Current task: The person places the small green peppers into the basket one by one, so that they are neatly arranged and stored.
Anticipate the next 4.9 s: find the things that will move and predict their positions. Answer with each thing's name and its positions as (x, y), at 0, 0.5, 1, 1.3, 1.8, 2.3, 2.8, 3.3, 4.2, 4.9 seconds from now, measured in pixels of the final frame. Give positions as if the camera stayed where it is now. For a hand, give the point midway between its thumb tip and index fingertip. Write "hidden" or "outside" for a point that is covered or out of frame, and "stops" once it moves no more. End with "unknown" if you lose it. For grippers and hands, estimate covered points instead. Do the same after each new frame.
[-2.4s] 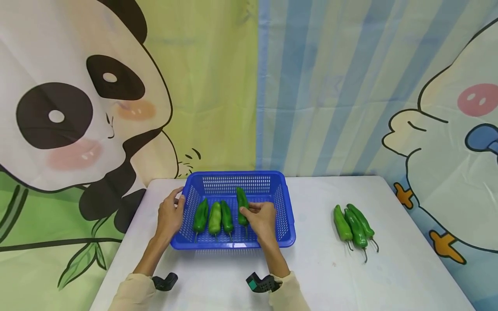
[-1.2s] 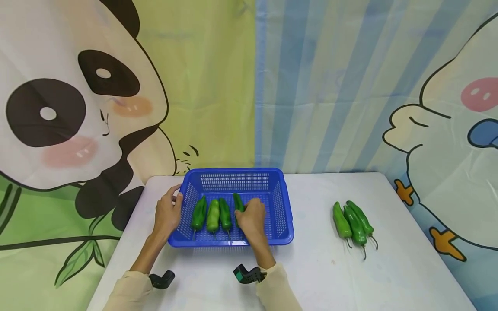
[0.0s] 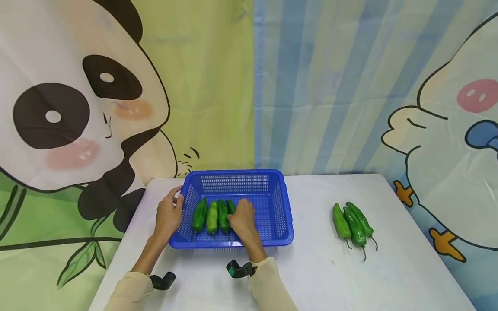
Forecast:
right hand: (230, 213) (232, 213) (237, 210) (242, 204) (255, 198) (277, 196) (298, 196) (312, 200) (336, 214) (338, 219)

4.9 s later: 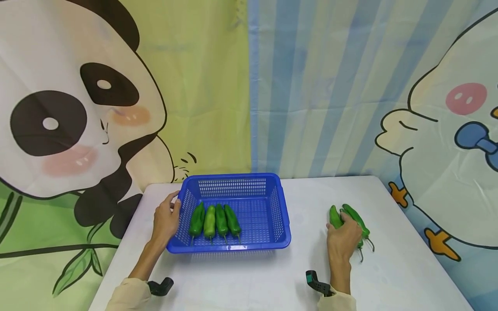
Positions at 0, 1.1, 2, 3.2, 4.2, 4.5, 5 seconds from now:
light green pepper: (336, 219) (334, 219) (335, 220) (317, 215) (307, 204) (301, 202) (288, 198)
right hand: (335, 220) (336, 224) (336, 223) (321, 215) (311, 203) (306, 202) (294, 199)

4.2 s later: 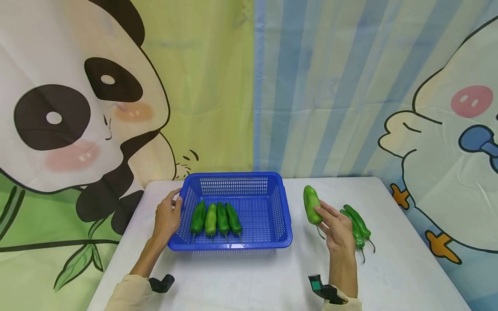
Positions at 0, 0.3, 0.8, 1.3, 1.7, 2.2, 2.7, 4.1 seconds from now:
light green pepper: (312, 205) (306, 202) (293, 199) (283, 197) (275, 195) (263, 197) (256, 199) (246, 211)
right hand: (313, 204) (308, 202) (296, 199) (286, 197) (277, 195) (265, 196) (257, 198) (246, 212)

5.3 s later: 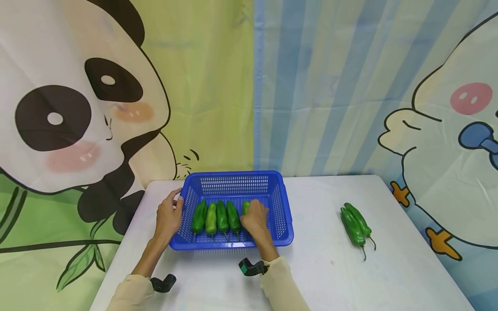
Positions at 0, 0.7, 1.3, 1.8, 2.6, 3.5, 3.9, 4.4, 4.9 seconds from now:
right hand: (244, 216) (252, 207) (270, 193) (292, 191) (325, 199) (353, 216) (354, 224) (353, 226) (351, 229)

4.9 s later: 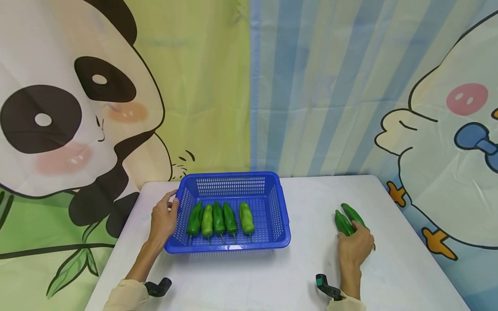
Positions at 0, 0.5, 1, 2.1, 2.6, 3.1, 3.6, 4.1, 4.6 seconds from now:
curved dark green pepper: (345, 225) (340, 225) (334, 221) (317, 213) (309, 209) (300, 205) (285, 202) (273, 201) (264, 203)
right hand: (348, 230) (344, 228) (338, 223) (318, 214) (313, 208) (303, 205) (288, 202) (274, 201) (264, 204)

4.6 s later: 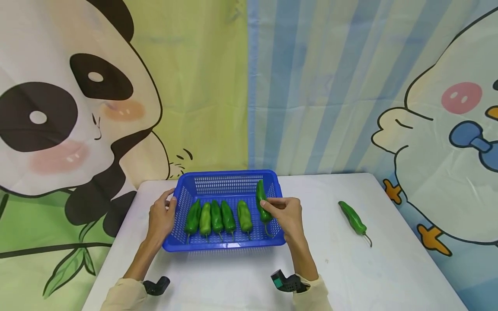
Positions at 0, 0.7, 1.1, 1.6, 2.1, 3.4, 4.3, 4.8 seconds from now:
curved dark green pepper: (262, 201) (256, 204) (256, 208) (253, 209) (250, 214) (253, 217) stops
right hand: (262, 202) (256, 203) (253, 208) (252, 208) (249, 209) (253, 203) (294, 189) (308, 190)

